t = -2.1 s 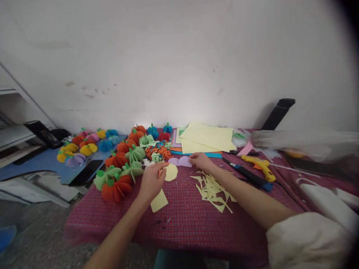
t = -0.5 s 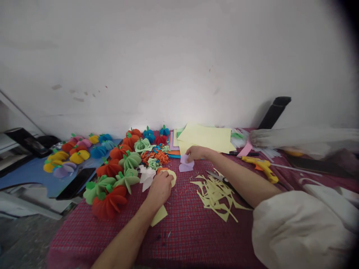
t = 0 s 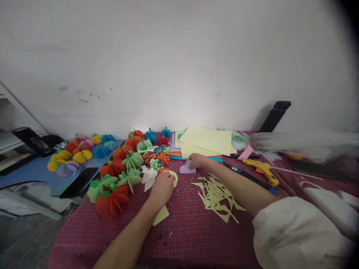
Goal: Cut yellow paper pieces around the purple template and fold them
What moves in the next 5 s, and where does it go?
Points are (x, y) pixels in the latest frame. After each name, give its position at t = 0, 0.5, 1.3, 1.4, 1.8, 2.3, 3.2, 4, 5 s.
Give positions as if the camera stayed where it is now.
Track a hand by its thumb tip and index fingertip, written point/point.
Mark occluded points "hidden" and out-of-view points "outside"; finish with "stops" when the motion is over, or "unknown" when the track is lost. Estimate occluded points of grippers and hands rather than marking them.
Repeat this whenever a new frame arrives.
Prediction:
purple paper template: (190, 166) (188, 158) (217, 203) (218, 205) (226, 207) (226, 209) (218, 212) hidden (225, 186)
folded yellow paper: (161, 216) (161, 216) (161, 215) (161, 213) (188, 208) (211, 199) (204, 201) (208, 184) (222, 194)
left hand: (172, 181)/(175, 183) (158, 192)/(167, 190) (154, 212)/(159, 210) (154, 211)/(157, 211) (183, 199)/(180, 203) (200, 185)/(198, 190) (204, 190)/(200, 196) (203, 193)/(201, 192) (217, 178)/(219, 184)
right hand: (187, 166)/(188, 164) (186, 160)/(187, 159) (210, 196)/(210, 200) (211, 195)/(210, 200) (220, 199)/(216, 202) (222, 205)/(218, 208) (219, 211)/(210, 212) (217, 200)/(206, 193) (222, 179)/(223, 182)

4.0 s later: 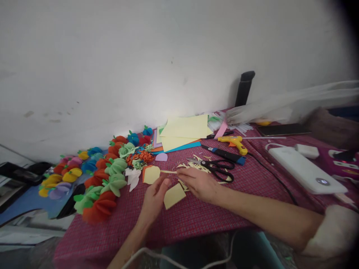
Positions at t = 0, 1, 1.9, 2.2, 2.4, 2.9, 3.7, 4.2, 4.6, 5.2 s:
folded yellow paper: (169, 172) (186, 176) (183, 164) (183, 164) (181, 160) stops
left hand: (168, 180)/(171, 179) (182, 163)/(189, 168) (188, 170)/(191, 177) (187, 169)/(191, 177) (184, 167)/(188, 173) (184, 167)/(190, 173) (182, 165)/(186, 173) (182, 166)/(187, 175) (178, 163)/(185, 168) (177, 163)/(184, 170)
right hand: (184, 183)/(174, 179) (190, 163)/(192, 165) (188, 164)/(192, 166) (188, 163)/(191, 165) (189, 162)/(190, 163) (190, 163)/(191, 166) (189, 164)/(192, 159) stops

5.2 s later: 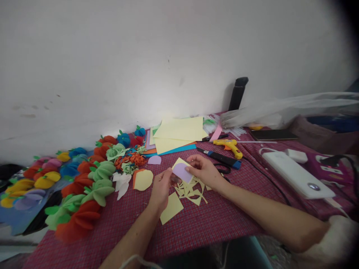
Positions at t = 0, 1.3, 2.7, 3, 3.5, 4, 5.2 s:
purple paper template: (182, 173) (183, 174) (183, 174) (183, 173) (183, 173) (183, 174) (185, 184)
folded yellow paper: (181, 165) (179, 168) (180, 168) (180, 168) (180, 167) (180, 168) (182, 178)
left hand: (173, 168)/(180, 175) (184, 175)/(180, 171) (179, 172)/(181, 176) (172, 167)/(179, 174) (173, 167)/(179, 177) (180, 172)/(181, 178) (183, 183)/(186, 181)
right hand: (186, 168)/(187, 163) (185, 173)/(185, 164) (185, 173)/(186, 164) (185, 172)/(186, 163) (186, 172)/(187, 163) (185, 172)/(187, 164) (188, 182)/(184, 171)

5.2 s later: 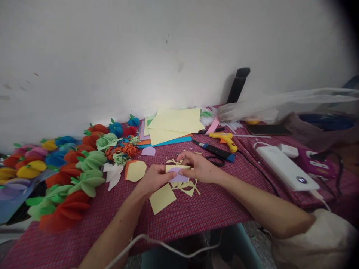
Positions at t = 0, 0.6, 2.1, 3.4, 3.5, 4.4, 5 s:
purple paper template: (178, 176) (174, 165) (172, 167) (150, 159) (149, 158) (151, 160) (151, 160)
folded yellow paper: (176, 170) (170, 159) (168, 161) (146, 154) stops
black scissors: (216, 161) (216, 161) (216, 161) (191, 175) (188, 177) (176, 176) (176, 176)
left hand: (177, 175)/(180, 172) (172, 164)/(173, 160) (175, 165)/(175, 162) (153, 156)/(153, 154) stops
right hand: (182, 174)/(178, 163) (179, 164)/(179, 155) (178, 165)/(179, 157) (191, 188)/(185, 176) (188, 188)/(181, 178) (178, 188)/(171, 177) (177, 187)/(170, 176)

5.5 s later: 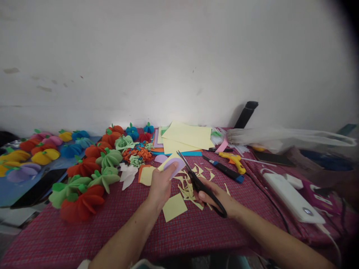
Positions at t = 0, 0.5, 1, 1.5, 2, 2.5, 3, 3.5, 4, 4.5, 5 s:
purple paper template: (175, 166) (175, 165) (175, 165) (176, 165) (176, 165) (177, 167) (180, 171) (183, 174) stops
folded yellow paper: (170, 160) (170, 159) (170, 159) (171, 159) (171, 159) (172, 161) (177, 164) (178, 167) stops
black scissors: (199, 184) (198, 183) (197, 183) (198, 183) (200, 183) (205, 185) (212, 187) (212, 189) (210, 187) stops
left hand: (178, 163)/(178, 161) (178, 163)/(177, 161) (177, 163)/(177, 163) (178, 163)/(177, 162) (178, 164)/(178, 163) (181, 165)/(180, 163) (184, 169)/(184, 167) (188, 172)/(188, 170) stops
right hand: (199, 194)/(190, 184) (199, 195)/(189, 183) (198, 194)/(189, 183) (198, 194)/(190, 185) (199, 194)/(191, 186) (204, 196)/(195, 188) (213, 200)/(205, 192) (216, 201)/(201, 190) (212, 199)/(200, 189) (212, 199)/(199, 188) (209, 197)/(198, 189)

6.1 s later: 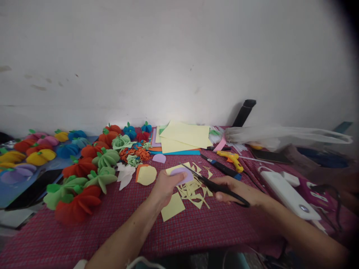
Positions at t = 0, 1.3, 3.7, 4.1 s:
purple paper template: (183, 176) (189, 185) (190, 191) (190, 191)
folded yellow paper: (177, 169) (181, 177) (183, 182) (183, 181)
black scissors: (214, 186) (224, 190) (231, 191) (233, 174)
left hand: (188, 174)/(187, 171) (194, 186)/(194, 182) (194, 195)/(196, 188) (193, 194)/(194, 188)
right hand: (217, 197)/(213, 197) (232, 206)/(213, 194) (236, 207)/(215, 194) (232, 188)/(224, 177)

